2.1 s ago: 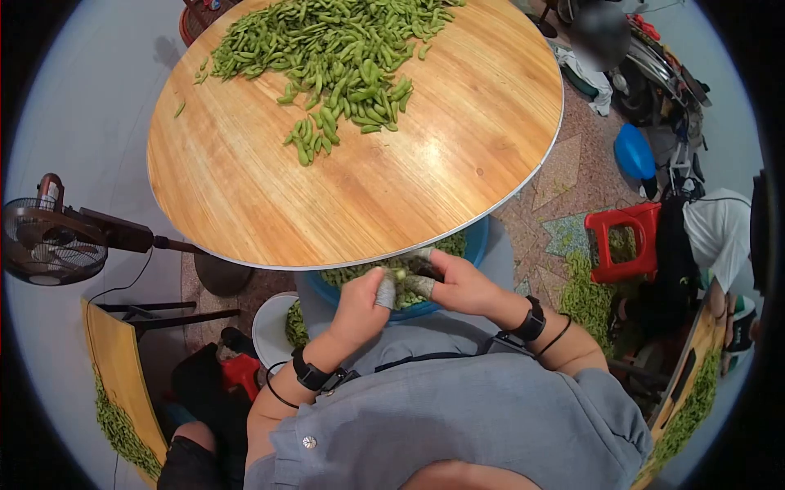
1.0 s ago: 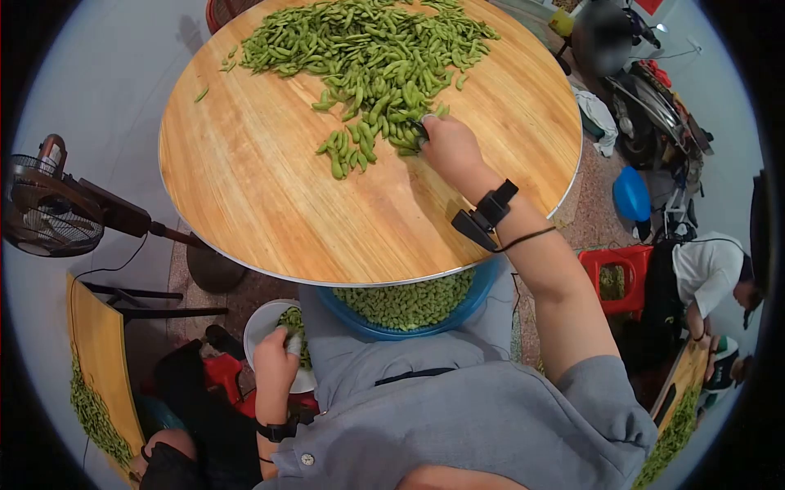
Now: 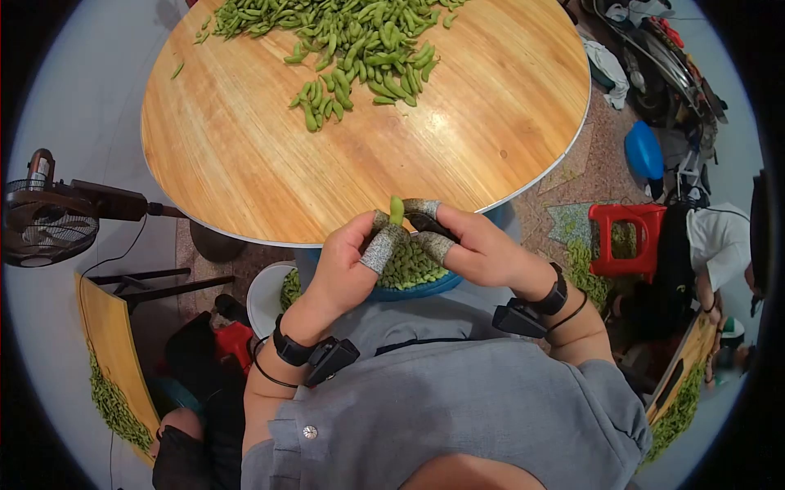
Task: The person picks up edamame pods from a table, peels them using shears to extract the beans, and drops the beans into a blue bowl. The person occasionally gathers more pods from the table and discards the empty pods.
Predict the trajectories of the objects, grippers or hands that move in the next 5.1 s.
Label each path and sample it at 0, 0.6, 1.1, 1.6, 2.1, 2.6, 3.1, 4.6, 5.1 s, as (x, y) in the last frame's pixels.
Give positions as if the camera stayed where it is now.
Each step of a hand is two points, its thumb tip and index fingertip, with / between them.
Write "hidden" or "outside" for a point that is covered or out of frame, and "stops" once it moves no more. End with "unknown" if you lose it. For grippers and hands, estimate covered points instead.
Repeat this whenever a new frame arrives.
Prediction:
small black shears: (426, 223) (424, 251) (420, 257) (423, 269) (422, 263) (462, 213) (409, 102) (402, 214) (424, 235)
green edamame pod: (396, 211) (392, 243) (391, 243) (415, 286) (406, 276) (286, 308) hidden hidden hidden
green edamame pod: hidden hidden hidden hidden hidden hidden (388, 111) (377, 212) (395, 233)
left hand: (395, 243)/(400, 234) (388, 261)/(390, 253) (380, 267)/(380, 263) (397, 300)/(404, 302) (392, 287)/(394, 280) (280, 309)/(272, 299) (358, 243)/(363, 231) (381, 232)/(373, 228) (398, 239)/(388, 233)
right hand: (430, 243)/(403, 214) (423, 261)/(388, 239) (420, 276)/(391, 253) (420, 291)/(423, 276) (423, 279)/(424, 268) (466, 233)/(464, 228) (404, 120)/(419, 112) (397, 222)/(374, 185) (429, 256)/(392, 228)

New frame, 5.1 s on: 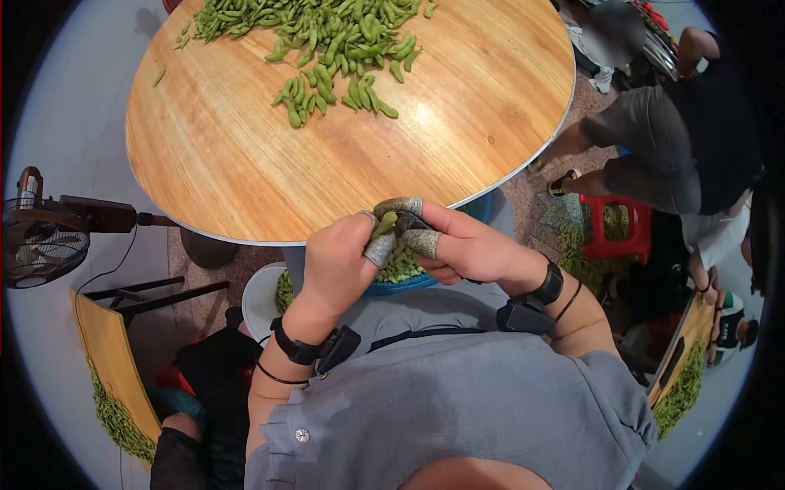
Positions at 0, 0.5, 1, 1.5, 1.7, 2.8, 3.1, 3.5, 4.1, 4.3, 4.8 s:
small black shears: (415, 224) (446, 222) (412, 256) (418, 250) (429, 247) (398, 108) (430, 169) (427, 211) (427, 222) (431, 217) (431, 229)
green edamame pod: (385, 224) (424, 244) (404, 269) (391, 268) (402, 267) hidden hidden hidden hidden hidden hidden
green edamame pod: hidden hidden hidden hidden hidden (378, 143) (401, 205) (393, 201) (399, 225) (401, 215) (412, 244)
left hand: (389, 230)/(378, 225) (411, 266)/(424, 267) (393, 285)/(408, 287) (380, 278)/(386, 279) (402, 281)/(409, 282) (340, 242)/(345, 225) (388, 214)/(403, 216) (393, 224)/(396, 225) (395, 241)/(388, 232) (398, 232)/(387, 223) (399, 273)/(416, 265)
right hand: (422, 246)/(382, 219) (432, 247)/(430, 216) (417, 275)/(420, 255) (418, 260)/(420, 246) (413, 262)/(410, 261) (383, 131)/(388, 131) (414, 188)/(404, 188) (428, 228)/(401, 194) (432, 241)/(400, 225) (435, 240)/(405, 220) (430, 250)/(426, 221)

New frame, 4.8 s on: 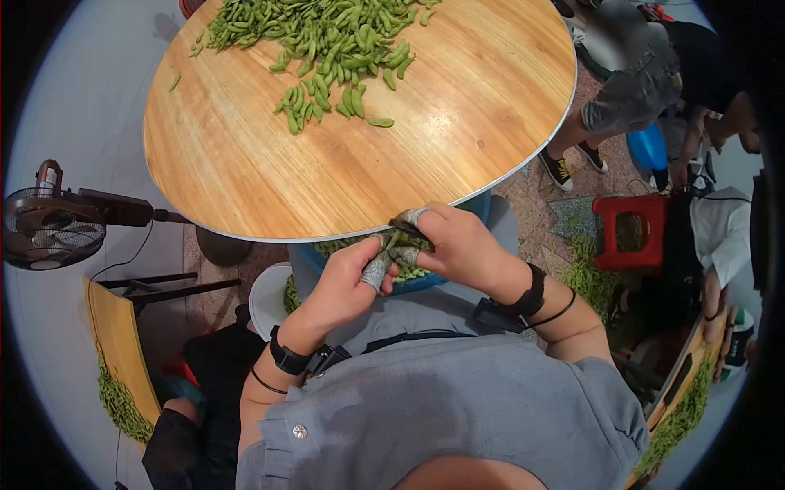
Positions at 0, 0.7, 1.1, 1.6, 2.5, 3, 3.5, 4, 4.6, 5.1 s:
small black shears: (411, 230) (417, 237) (418, 249) (404, 162) (382, 60) (385, 91) (392, 133) (414, 197) (410, 213) (409, 220)
green edamame pod: (392, 244) (390, 263) (388, 269) (288, 302) hidden hidden hidden hidden hidden hidden
green edamame pod: hidden hidden hidden hidden hidden hidden (372, 172) (369, 192) (380, 210) (379, 218)
left hand: (380, 272)/(395, 264) (375, 280)/(385, 279) (392, 284)/(398, 284) (280, 314)/(277, 304) (313, 217)/(328, 198) (345, 206)/(361, 195) (350, 186)/(370, 181) (360, 206)/(373, 204) (374, 223)/(375, 216) (373, 226)/(369, 218)
right hand: (409, 251)/(405, 222) (414, 255)/(415, 251) (406, 265)/(403, 258) (404, 176)/(403, 164) (382, 71)/(397, 69) (381, 105)/(395, 97) (377, 155)/(379, 155) (409, 216)/(392, 191) (405, 232)/(376, 203) (411, 240)/(378, 214)

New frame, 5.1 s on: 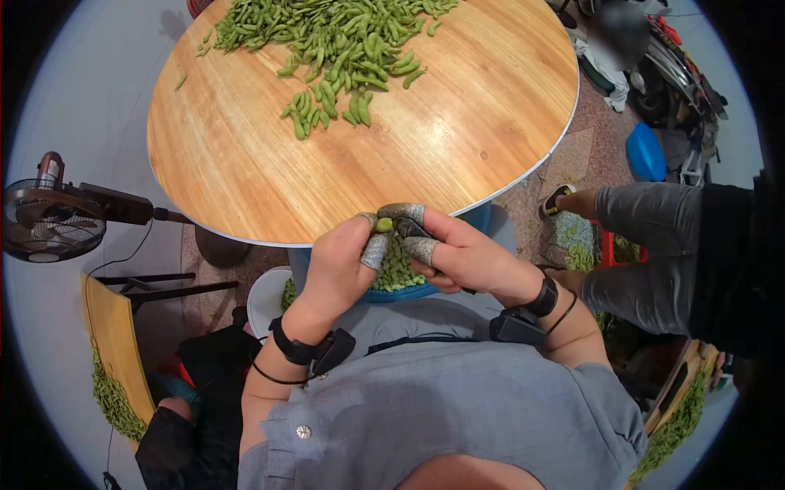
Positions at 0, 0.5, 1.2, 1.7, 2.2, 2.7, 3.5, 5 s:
small black shears: (413, 229) (421, 242) (368, 112) (385, 200) (397, 211) (399, 221) (405, 241) (404, 236)
green edamame pod: (384, 225) (405, 257) (267, 312) hidden hidden hidden hidden hidden
green edamame pod: hidden hidden (355, 115) (352, 184) (367, 200) (375, 217) (378, 238) (388, 255)
left hand: (378, 234)/(374, 225) (393, 280)/(406, 281) (262, 323)/(261, 304) (360, 209)/(376, 197) (372, 222)/(380, 217) (378, 240)/(376, 228) (372, 257)/(370, 253) (369, 280)/(376, 274)
right hand: (416, 248)/(383, 222) (410, 260)/(414, 244) (364, 132)/(377, 123) (369, 218)/(373, 190) (402, 232)/(381, 201) (402, 242)/(371, 209) (413, 258)/(377, 237) (405, 258)/(409, 240)

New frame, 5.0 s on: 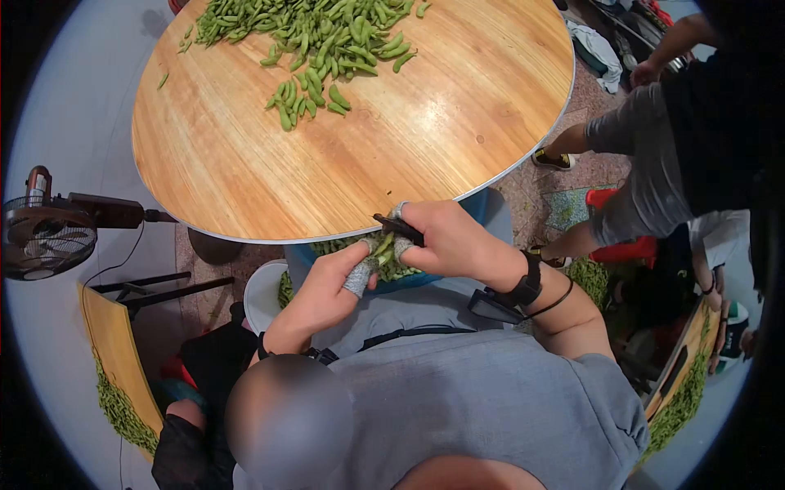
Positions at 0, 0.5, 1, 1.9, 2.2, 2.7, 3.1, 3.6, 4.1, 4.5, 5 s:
small black shears: (400, 228) (385, 263) (390, 265) (354, 190) (524, 190) (333, 84) (366, 155) (401, 208) (407, 217) (406, 217) (416, 221)
green edamame pod: (384, 249) (372, 268) (379, 276) (275, 291) hidden hidden hidden hidden hidden hidden hidden
green edamame pod: (339, 97) (339, 97) (339, 97) (339, 97) (339, 97) (351, 143) (364, 189) (373, 196) (378, 220) (377, 213) (396, 242)
left hand: (365, 275)/(372, 268) (363, 273)/(377, 269) (369, 282)/(386, 276) (270, 301)/(269, 281) (261, 330)/(256, 316) (282, 292)/(277, 279) (330, 210)/(347, 194) (361, 223)/(370, 220) (367, 240)/(364, 232) (367, 234)/(364, 225) (385, 259)/(396, 249)
right hand: (402, 251)/(406, 232) (396, 271)/(393, 257) (388, 284)/(401, 260) (367, 200)/(368, 190) (528, 195)/(531, 189) (336, 92)/(347, 89) (352, 175)/(347, 174) (402, 229)/(376, 197) (407, 236)/(372, 211) (403, 237)/(374, 214) (405, 233)/(404, 219)

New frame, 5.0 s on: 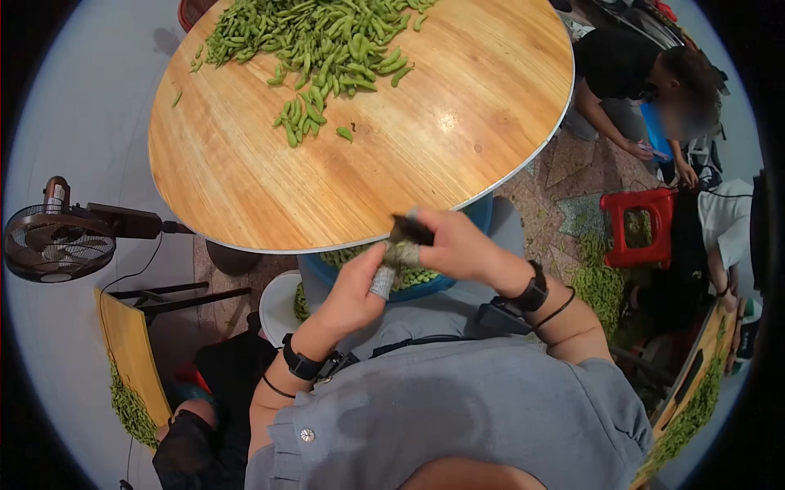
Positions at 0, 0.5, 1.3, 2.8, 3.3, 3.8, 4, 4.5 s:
small black shears: (412, 230) (387, 264) (402, 258) (438, 242) (450, 259) (436, 248) (419, 254) (422, 264)
green edamame pod: (396, 251) (359, 274) (361, 266) hidden hidden hidden hidden hidden
short green edamame pod: (345, 134) (345, 134) (345, 134) (404, 259) (410, 276) (403, 257) (387, 250) (395, 251)
left hand: (384, 267)/(394, 257) (352, 282)/(349, 282) (345, 278)/(347, 274) (412, 280)/(421, 261) (407, 277)/(423, 288) (396, 269)/(405, 268) (384, 259)/(394, 252) (392, 265)/(402, 260)
right hand: (401, 242)/(401, 229) (393, 275)/(392, 261) (402, 269)/(404, 253) (419, 262)/(420, 240) (429, 274)/(429, 251) (426, 263)/(418, 246) (422, 274)/(410, 251) (429, 279)/(406, 256)

